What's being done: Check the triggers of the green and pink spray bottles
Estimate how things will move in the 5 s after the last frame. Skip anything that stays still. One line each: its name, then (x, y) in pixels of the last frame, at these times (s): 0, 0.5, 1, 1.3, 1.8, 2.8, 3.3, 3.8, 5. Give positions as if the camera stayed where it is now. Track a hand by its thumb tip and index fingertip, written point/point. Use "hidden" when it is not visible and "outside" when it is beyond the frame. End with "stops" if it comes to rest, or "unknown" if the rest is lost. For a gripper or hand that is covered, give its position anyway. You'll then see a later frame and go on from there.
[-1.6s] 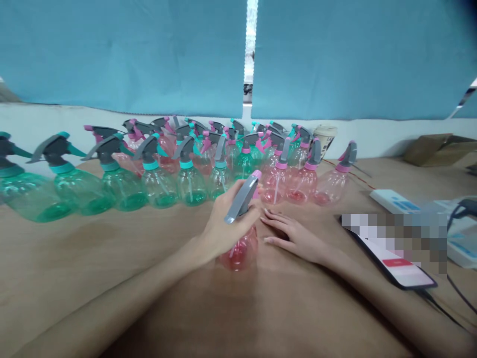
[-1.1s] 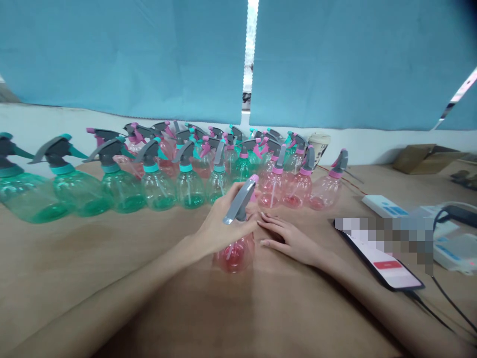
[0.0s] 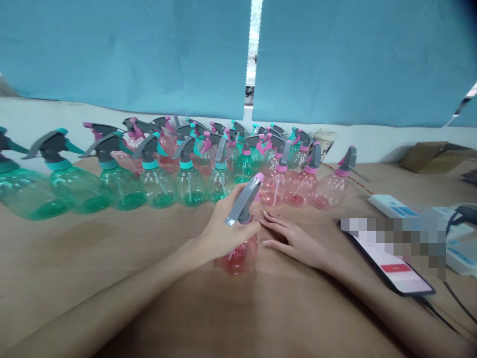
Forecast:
left hand: (252, 221)/(260, 189) (253, 221)/(259, 187) (253, 218)/(259, 203) (252, 219)/(257, 201) (252, 219)/(258, 195) (252, 219)/(257, 206) (252, 219)/(259, 198) (254, 218)/(262, 200) (252, 217)/(260, 189)

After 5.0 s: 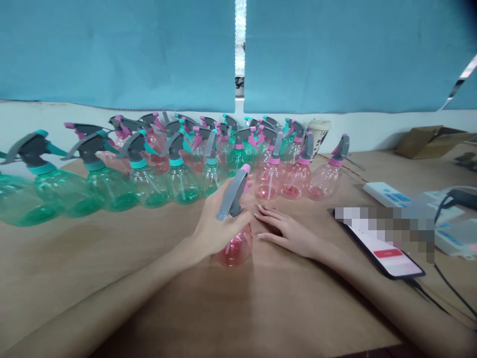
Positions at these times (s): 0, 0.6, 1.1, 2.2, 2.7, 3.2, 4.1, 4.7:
pink spray bottle with grey head: (233, 232) (231, 233) (230, 233) (230, 246) (236, 243) (235, 200) (235, 175) (241, 168)
left hand: (243, 212)/(250, 184) (242, 213)/(248, 195) (243, 212)/(246, 197) (243, 211)/(252, 192) (257, 205)/(250, 166) (233, 221)/(230, 190) (231, 219)/(241, 214) (252, 210)/(261, 205)
right hand: (261, 239)/(253, 215) (262, 239)/(253, 215) (261, 239)/(254, 215) (260, 239)/(254, 218) (244, 260)/(249, 209) (239, 204)/(245, 186) (236, 185)/(245, 167) (264, 174)/(276, 159)

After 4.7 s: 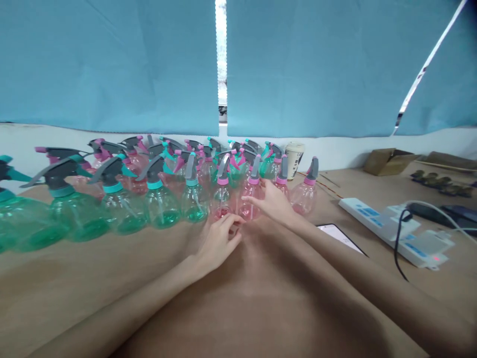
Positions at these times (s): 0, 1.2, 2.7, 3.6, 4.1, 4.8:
pink spray bottle with grey head: (252, 193) (207, 269) (205, 266) stops
left hand: (234, 232)/(243, 227) (219, 236)/(225, 223) (222, 247)/(231, 222) (213, 246)/(225, 230) unknown
right hand: (246, 195)/(258, 180) (197, 316)/(213, 240) (239, 269)/(242, 254) (242, 270)/(241, 237) stops

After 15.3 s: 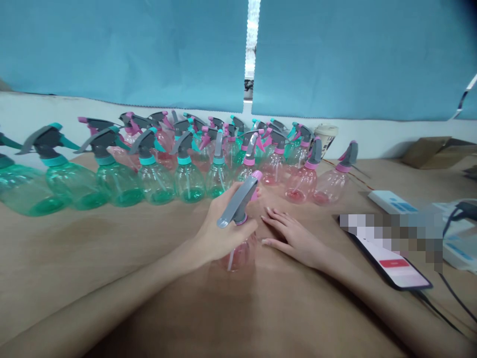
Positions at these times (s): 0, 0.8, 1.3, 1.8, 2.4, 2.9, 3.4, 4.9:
pink spray bottle with grey head: (237, 238) (236, 239) (239, 237) (264, 234) (286, 215) (276, 181) (274, 176) (274, 173)
left hand: (245, 220)/(249, 206) (246, 221)/(245, 213) (250, 220)/(258, 203) (277, 219)/(283, 182) (301, 220)/(280, 178) (265, 234)/(271, 215) (264, 234)/(270, 218) (275, 214)/(281, 206)
right hand: (265, 244)/(262, 217) (265, 244)/(262, 218) (266, 241)/(262, 218) (290, 260)/(276, 228) (287, 229)/(288, 209) (276, 189)/(280, 174) (270, 183)/(279, 169) (299, 180)/(308, 168)

